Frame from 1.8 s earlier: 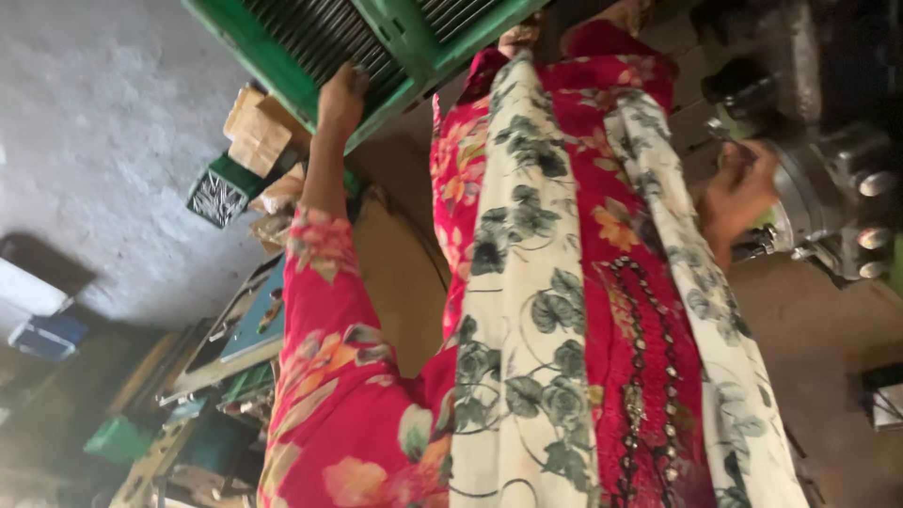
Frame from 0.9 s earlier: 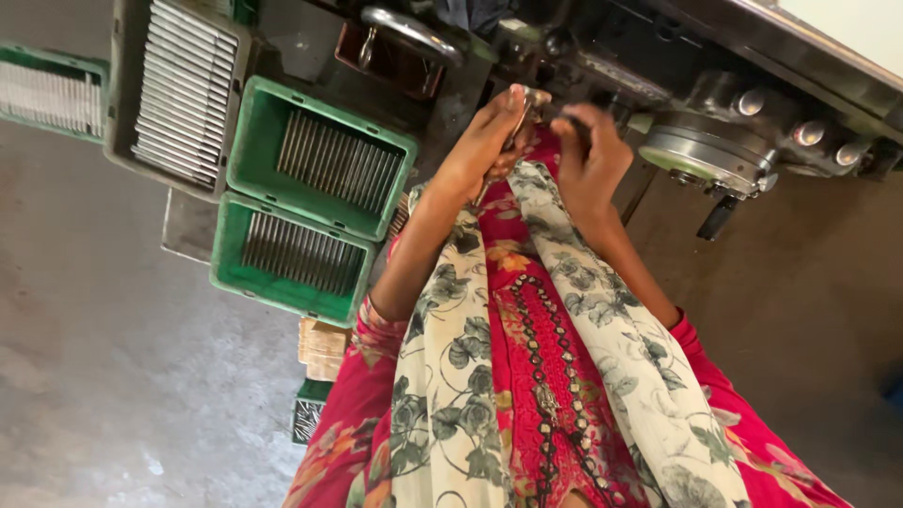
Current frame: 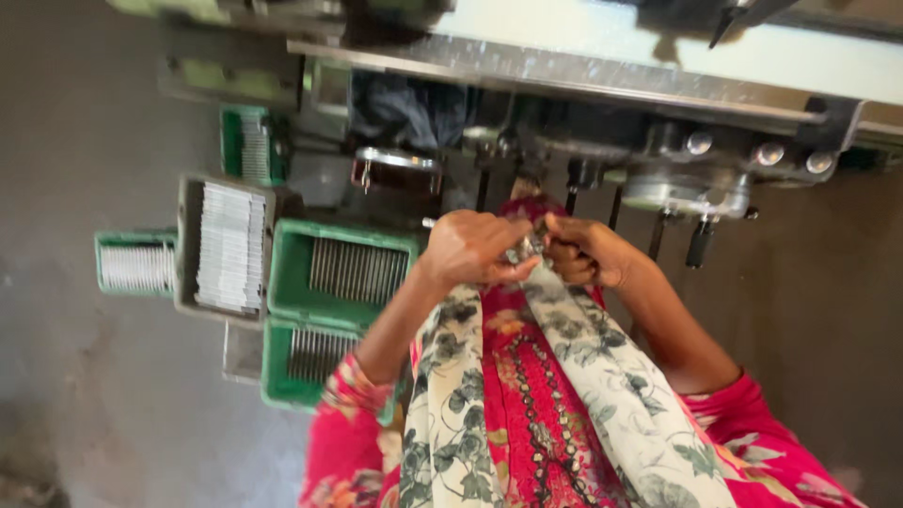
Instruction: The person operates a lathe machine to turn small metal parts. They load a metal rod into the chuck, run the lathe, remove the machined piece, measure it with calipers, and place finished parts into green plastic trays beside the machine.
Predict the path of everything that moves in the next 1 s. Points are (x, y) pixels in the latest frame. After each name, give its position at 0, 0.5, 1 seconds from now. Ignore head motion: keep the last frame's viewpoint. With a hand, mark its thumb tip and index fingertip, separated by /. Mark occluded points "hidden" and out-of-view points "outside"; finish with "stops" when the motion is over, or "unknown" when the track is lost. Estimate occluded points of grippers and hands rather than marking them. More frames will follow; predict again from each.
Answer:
metal lathe dog clamp: (531, 246) (481, 153) (527, 98)
steel rod: (477, 234) (469, 190) (503, 145)
left hand: (538, 255)/(529, 231) (485, 150)/(492, 160) (540, 107)/(537, 109)
right hand: (553, 220)/(555, 244) (513, 181)/(516, 157) (568, 133)/(577, 110)

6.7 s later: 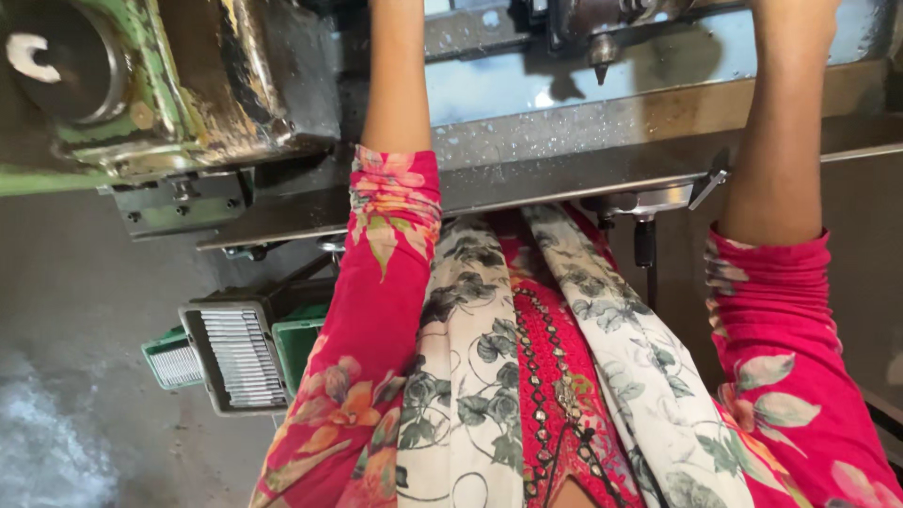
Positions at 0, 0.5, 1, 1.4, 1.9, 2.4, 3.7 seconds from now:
metal lathe dog clamp: hidden hidden outside (260, 31) (297, 291) (366, 229) (408, 248)
steel rod: hidden hidden outside (302, 89) (295, 296) (361, 234) (413, 282)

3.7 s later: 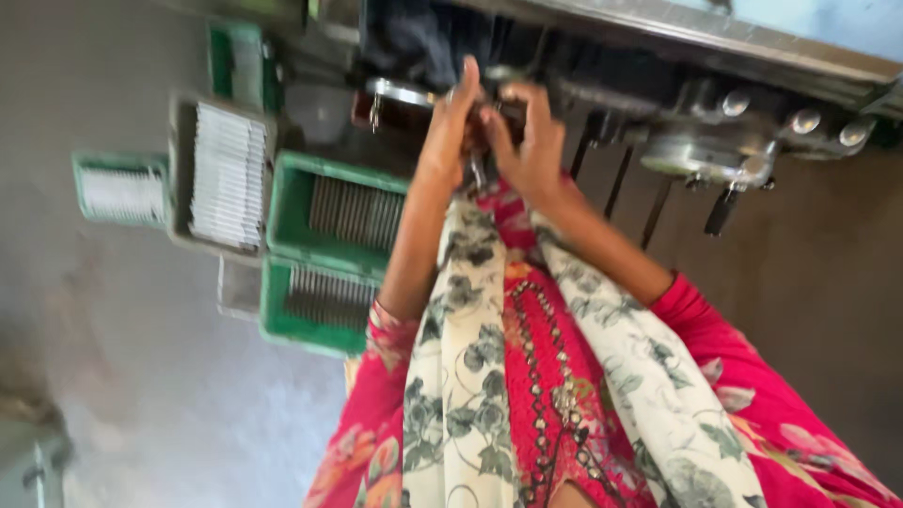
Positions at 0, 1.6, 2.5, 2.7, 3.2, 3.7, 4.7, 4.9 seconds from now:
metal lathe dog clamp: (487, 106) (653, 177) (666, 186) (648, 158) (629, 147) (585, 129) (506, 139) (516, 153)
steel rod: hidden hidden hidden hidden hidden (335, 274) (495, 139) (500, 157)
right hand: (491, 106)/(507, 101) (656, 177)/(665, 176) (673, 196)/(675, 182) (666, 166)/(671, 158) (644, 153)/(648, 144) (599, 130)/(605, 125) (554, 152)/(546, 145) (554, 159)/(537, 171)

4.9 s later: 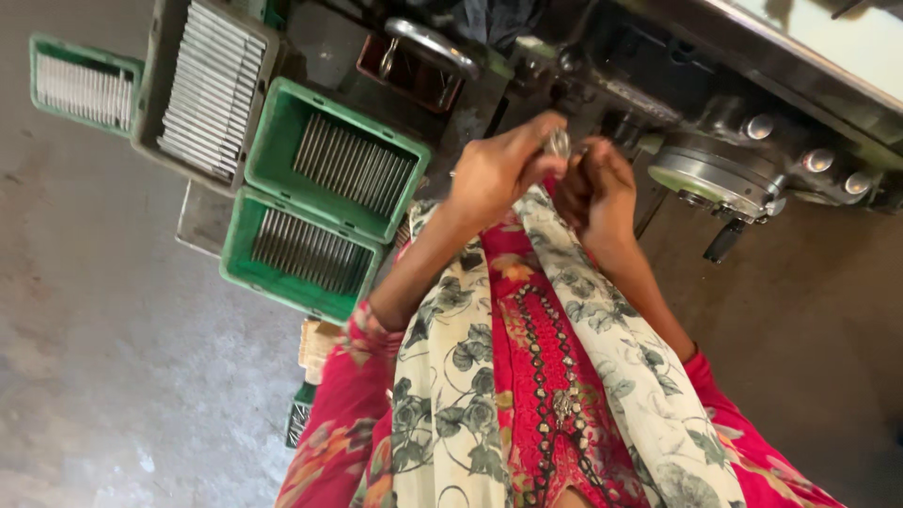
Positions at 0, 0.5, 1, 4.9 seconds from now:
metal lathe dog clamp: (562, 144) (558, 212) (551, 210) hidden
steel rod: (550, 144) (514, 145) (551, 118) hidden
left hand: (562, 168)/(558, 133) (580, 226)/(569, 186) (603, 186)/(566, 174) unknown
right hand: (594, 158)/(573, 166) (550, 210)/(540, 225) (547, 196)/(549, 215) unknown

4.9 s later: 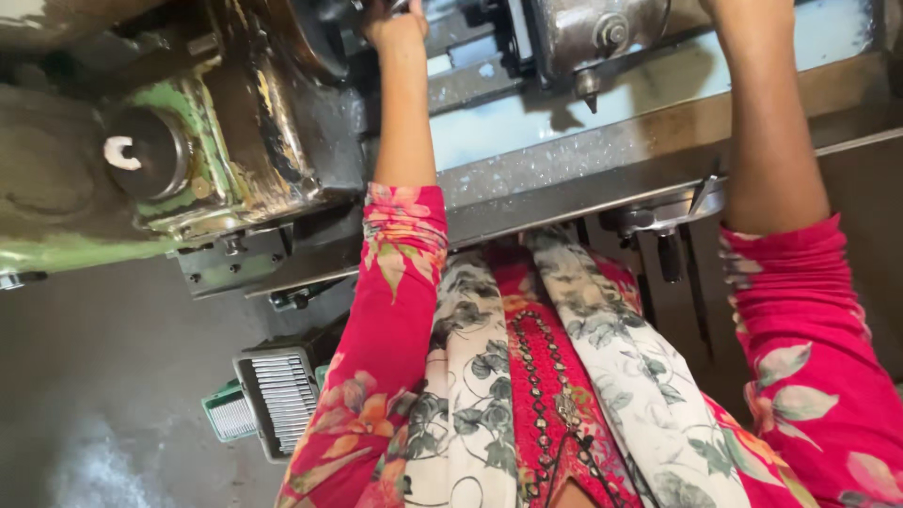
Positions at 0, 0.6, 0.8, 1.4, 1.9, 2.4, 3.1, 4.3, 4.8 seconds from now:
metal lathe dog clamp: hidden (385, 25) (375, 45) (284, 357) (408, 259) (421, 270) (435, 273) (594, 242) (617, 248)
steel rod: hidden (405, 40) (405, 68) (280, 372) (393, 282) (402, 300) (388, 327) (367, 396) hidden

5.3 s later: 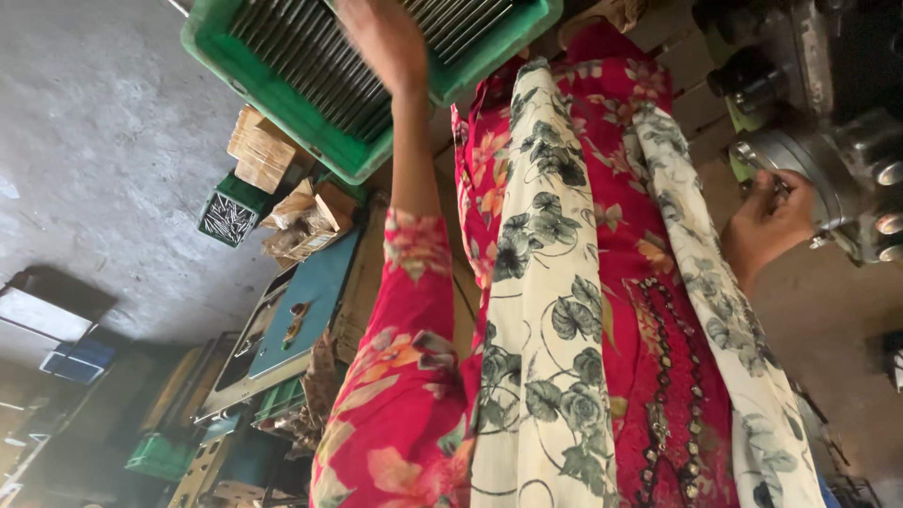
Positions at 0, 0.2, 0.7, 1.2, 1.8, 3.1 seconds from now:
metal lathe dog clamp: (752, 159) (755, 151) (743, 133) (719, 124) (720, 123) (777, 72)
steel rod: hidden hidden hidden hidden (360, 71) (772, 63)
right hand: (761, 186)/(768, 182) (766, 163)/(776, 161) (754, 142)/(759, 142) (734, 133)/(736, 134) (732, 129)/(738, 132) (769, 120)/(789, 117)

